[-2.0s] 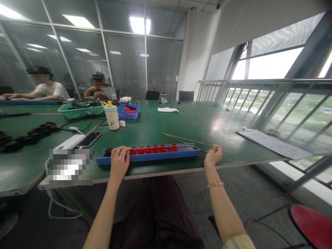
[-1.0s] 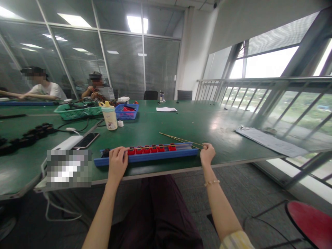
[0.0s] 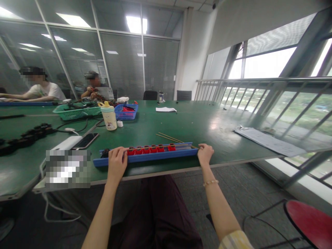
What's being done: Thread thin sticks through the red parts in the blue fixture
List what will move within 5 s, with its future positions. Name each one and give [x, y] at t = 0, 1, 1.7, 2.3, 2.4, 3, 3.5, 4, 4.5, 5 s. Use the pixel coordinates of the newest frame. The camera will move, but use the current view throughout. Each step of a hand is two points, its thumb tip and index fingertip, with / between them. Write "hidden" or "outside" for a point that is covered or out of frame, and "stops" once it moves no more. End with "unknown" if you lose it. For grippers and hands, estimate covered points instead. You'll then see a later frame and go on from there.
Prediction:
thin wooden stick: [158, 146] [157, 146] [157, 147] [158, 147] [158, 147] [159, 146] [165, 145] [172, 143] [181, 137] [178, 139]
right hand: [201, 148]/[198, 146] [189, 143]/[188, 142] [186, 144]/[186, 145] [187, 143]/[187, 145] [188, 143]/[187, 145] [189, 143]/[189, 147] [198, 140]/[196, 146] [203, 140]/[199, 146] [208, 141]/[204, 146] [201, 142]/[200, 147]

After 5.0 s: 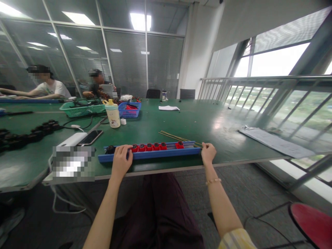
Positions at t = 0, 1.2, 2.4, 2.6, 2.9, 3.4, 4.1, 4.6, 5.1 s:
thin wooden stick: [181, 138] [179, 138] [179, 138] [178, 137] [180, 138] [179, 137] [189, 123] [156, 140] [157, 144]
thin wooden stick: [178, 138] [178, 138] [179, 138] [178, 137] [180, 137] [179, 137] [189, 123] [155, 140] [156, 143]
thin wooden stick: [176, 139] [176, 139] [177, 138] [178, 138] [180, 138] [179, 138] [189, 123] [155, 135] [157, 140]
left hand: [131, 151]/[133, 148] [131, 151]/[133, 148] [131, 151]/[133, 147] [131, 151]/[133, 147] [131, 151]/[133, 147] [131, 151]/[133, 148] [130, 151]/[131, 147] [127, 150]/[125, 141] [129, 151]/[130, 147]
right hand: [204, 141]/[203, 146] [203, 148]/[199, 144] [203, 149]/[200, 147] [203, 149]/[201, 148] [205, 149]/[203, 146] [201, 146]/[199, 147] [208, 139]/[203, 139] [186, 140]/[182, 142] [188, 142]/[185, 144]

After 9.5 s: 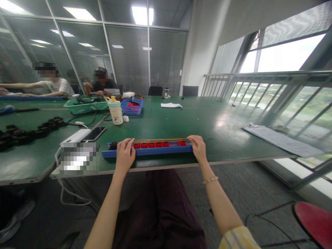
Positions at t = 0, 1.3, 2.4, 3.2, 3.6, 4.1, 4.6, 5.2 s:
right hand: [190, 139]/[187, 139] [196, 137]/[194, 138] [193, 138]/[190, 138] [193, 138]/[191, 136] [195, 137]/[192, 136] [192, 138]/[188, 137] [192, 138]/[189, 138] [196, 137]/[191, 137]

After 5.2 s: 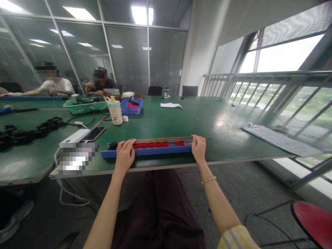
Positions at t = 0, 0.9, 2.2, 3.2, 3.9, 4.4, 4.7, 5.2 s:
thin wooden stick: [163, 138] [167, 138] [187, 139] stops
left hand: [133, 148]/[137, 140] [132, 148]/[137, 141] [132, 148]/[137, 141] [130, 146]/[130, 142] [131, 147]/[131, 142] stops
right hand: [195, 137]/[191, 136] [200, 137]/[200, 137] [210, 144]/[209, 145] [192, 137]/[191, 139] [191, 138]/[189, 139] [194, 137]/[191, 137] [195, 137]/[192, 138] [198, 137]/[193, 139]

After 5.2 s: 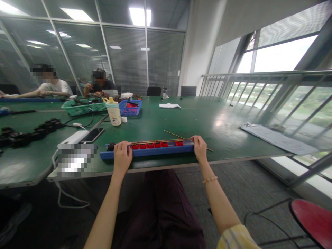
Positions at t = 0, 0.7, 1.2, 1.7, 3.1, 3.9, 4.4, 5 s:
thin wooden stick: [161, 140] [166, 141] [169, 141] [170, 142] [192, 136] [191, 135] [186, 137] [186, 136]
right hand: [196, 137]/[191, 139] [206, 137]/[202, 138] [206, 139]/[206, 138] [208, 139]/[205, 138] [221, 143]/[216, 141] [217, 140]/[217, 140] [209, 144]/[209, 146] [209, 145]/[209, 145]

